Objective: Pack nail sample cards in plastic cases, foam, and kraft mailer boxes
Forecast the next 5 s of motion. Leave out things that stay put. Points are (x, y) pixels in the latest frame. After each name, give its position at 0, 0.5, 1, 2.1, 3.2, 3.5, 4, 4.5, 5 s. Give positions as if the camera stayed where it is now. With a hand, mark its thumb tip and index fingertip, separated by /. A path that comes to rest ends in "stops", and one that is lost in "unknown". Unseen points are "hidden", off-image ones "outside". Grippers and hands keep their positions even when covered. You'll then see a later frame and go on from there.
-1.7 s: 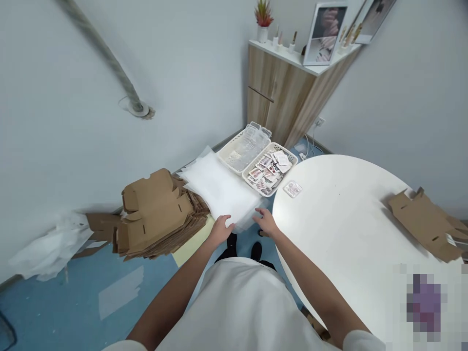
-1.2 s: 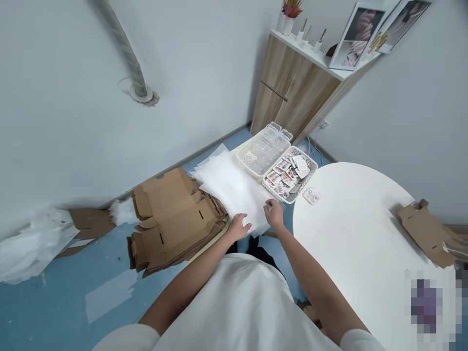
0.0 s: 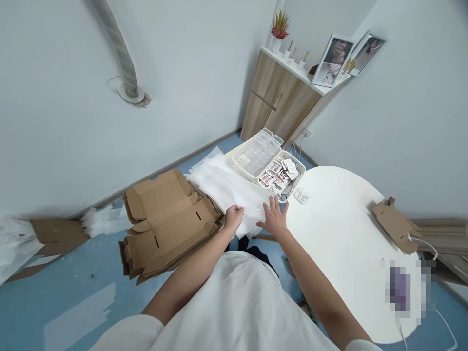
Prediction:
white foam sheet: (233, 191) (237, 195) (245, 199) (377, 265) (391, 262) (389, 238) stops
clear plastic case with nail card: (301, 196) (301, 196) (301, 196) (301, 196) (301, 196) (301, 196) (299, 197) (310, 216) (322, 255)
left hand: (243, 209)/(243, 212) (241, 207)/(240, 209) (247, 205)/(243, 203) (331, 243)/(334, 233) (327, 262)/(330, 249) (321, 238)/(319, 222) (301, 204)/(297, 193) (312, 222)/(312, 212) (333, 270)/(335, 260)
right hand: (256, 223)/(263, 204) (253, 214)/(253, 202) (268, 208)/(268, 208) (358, 297)/(360, 286) (342, 272)/(345, 261) (342, 253)/(345, 248) (310, 210)/(309, 202) (326, 232)/(326, 222) (346, 285)/(345, 272)

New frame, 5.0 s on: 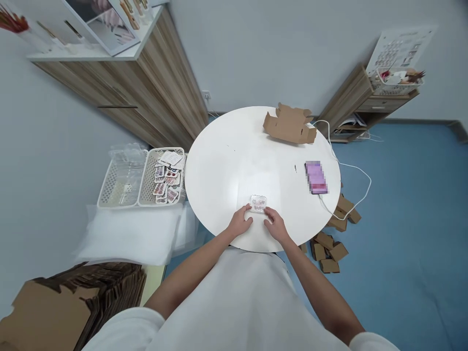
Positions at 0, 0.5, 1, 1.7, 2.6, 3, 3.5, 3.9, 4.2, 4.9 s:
white foam sheet: (259, 195) (259, 195) (258, 200) (253, 210) (253, 204) (252, 205) (252, 201) (254, 201) (252, 201) (252, 208)
clear plastic case with nail card: (257, 203) (255, 207) (255, 207) (255, 207) (255, 217) hidden hidden hidden hidden hidden
left hand: (249, 220)/(251, 208) (250, 232)/(250, 221) (247, 240)/(247, 230) (236, 220)/(237, 217) (245, 233)/(250, 220) (246, 235)/(248, 226) (241, 219)/(244, 214) (232, 215)/(236, 203) (246, 229)/(254, 216) (244, 220)/(243, 217)
right hand: (266, 222)/(263, 210) (266, 234)/(263, 225) (266, 234)/(265, 235) (275, 228)/(273, 232) (257, 232)/(258, 222) (256, 236)/(255, 227) (258, 218)/(257, 218) (272, 214)/(274, 205) (256, 231)/(255, 218) (259, 220)/(259, 224)

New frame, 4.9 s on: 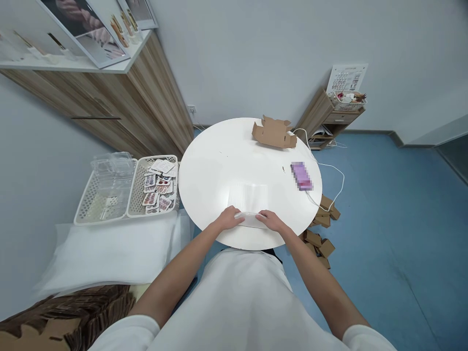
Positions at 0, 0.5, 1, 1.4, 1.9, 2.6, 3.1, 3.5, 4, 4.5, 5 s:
white foam sheet: (249, 207) (250, 206) (248, 206) (254, 202) (259, 199) (250, 201) (254, 195) (254, 197) (253, 193) (258, 209) (253, 201)
left hand: (244, 219)/(242, 217) (239, 222)/(244, 209) (244, 223)/(250, 215) (250, 220)/(256, 212) (268, 215)/(265, 213) (248, 215)/(239, 217) (257, 212)/(253, 207) (270, 234)/(272, 221) (260, 214)/(261, 203) (260, 224)/(258, 212) (251, 204)/(246, 202)
right hand: (258, 217)/(258, 221) (268, 221)/(278, 212) (263, 216)/(265, 211) (270, 212)/(270, 210) (270, 209)/(267, 206) (266, 216)/(261, 207) (262, 213)/(257, 205) (260, 205)/(258, 204) (264, 217)/(256, 202) (264, 222)/(260, 216) (259, 201)/(259, 197)

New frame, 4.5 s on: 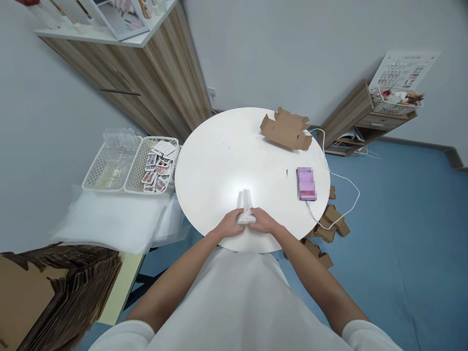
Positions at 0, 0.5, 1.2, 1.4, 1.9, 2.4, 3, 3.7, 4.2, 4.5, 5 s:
white foam sheet: (246, 211) (244, 201) (244, 201) (244, 201) (197, 181) (186, 170) stops
kraft mailer box: (26, 304) (26, 304) (26, 304) (26, 304) (26, 304) (26, 304) (26, 304) (26, 304) (26, 304) outside outside
left hand: (244, 227)/(245, 214) (241, 204)/(237, 200) (240, 219)/(238, 207) (237, 215)/(237, 205) (194, 195)/(192, 184) (183, 190)/(182, 177) (182, 200)/(180, 188) (159, 263)/(161, 250) (22, 324)/(18, 318) (27, 331)/(35, 320) (10, 340)/(34, 325)
right hand: (249, 226)/(246, 218) (250, 203)/(252, 198) (250, 215)/(248, 206) (249, 214)/(248, 205) (200, 191)/(201, 183) (186, 184)/(191, 174) (194, 205)/(201, 192) (166, 235)/(165, 232) (45, 277)/(50, 264) (48, 274)/(49, 270) (43, 266)/(48, 258)

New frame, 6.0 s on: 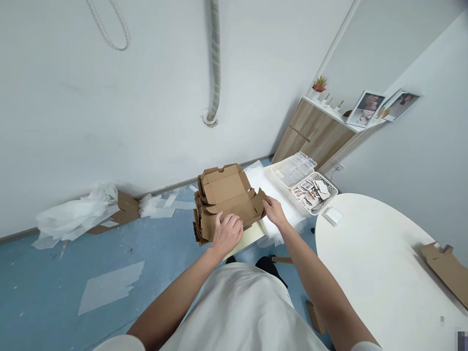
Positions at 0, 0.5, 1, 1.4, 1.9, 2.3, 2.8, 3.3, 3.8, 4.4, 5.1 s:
kraft mailer box: (231, 200) (267, 199) (338, 251) (378, 298) (373, 292) (379, 289) (376, 287) (374, 281) (373, 282) (364, 276) (361, 277)
left hand: (240, 227)/(244, 227) (238, 211)/(227, 197) (306, 238)/(308, 232) (352, 274)/(355, 267) (358, 272)/(354, 262) (373, 294)/(375, 277) (352, 286)/(361, 292) (358, 282)/(382, 277) (350, 288)/(376, 274) (341, 260)/(341, 255) (343, 264)/(340, 263)
right hand: (264, 200)/(259, 200) (306, 209)/(301, 204) (387, 294)/(377, 284) outside/(425, 345) outside/(424, 346) (423, 349)/(434, 345) (413, 305)/(411, 300) (412, 313)/(402, 301) (368, 312)/(386, 293) (361, 307)/(378, 289) (354, 310)/(371, 289)

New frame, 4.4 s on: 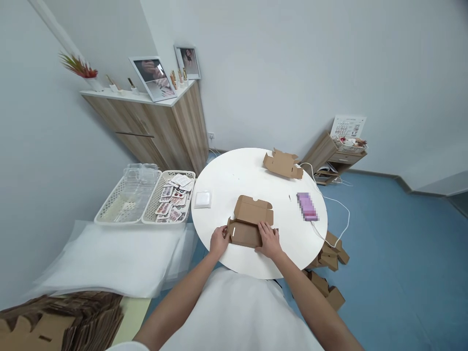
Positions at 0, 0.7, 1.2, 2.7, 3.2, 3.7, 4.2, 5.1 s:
kraft mailer box: (250, 221) (248, 225) (250, 227) (253, 225) (254, 226) (259, 221) (266, 208) (256, 204)
left hand: (227, 234)/(227, 227) (229, 235)/(230, 234) (230, 239)/(230, 236) (250, 255)/(242, 224) (239, 242)/(238, 237) (242, 239)/(240, 234) (248, 232)/(243, 225) (200, 207)/(196, 200)
right hand: (257, 250)/(258, 224) (254, 259)/(254, 230) (254, 262)/(255, 231) (269, 242)/(270, 240) (269, 242)/(270, 240) (274, 244)/(273, 240) (279, 235)/(278, 232) (208, 202)/(211, 198)

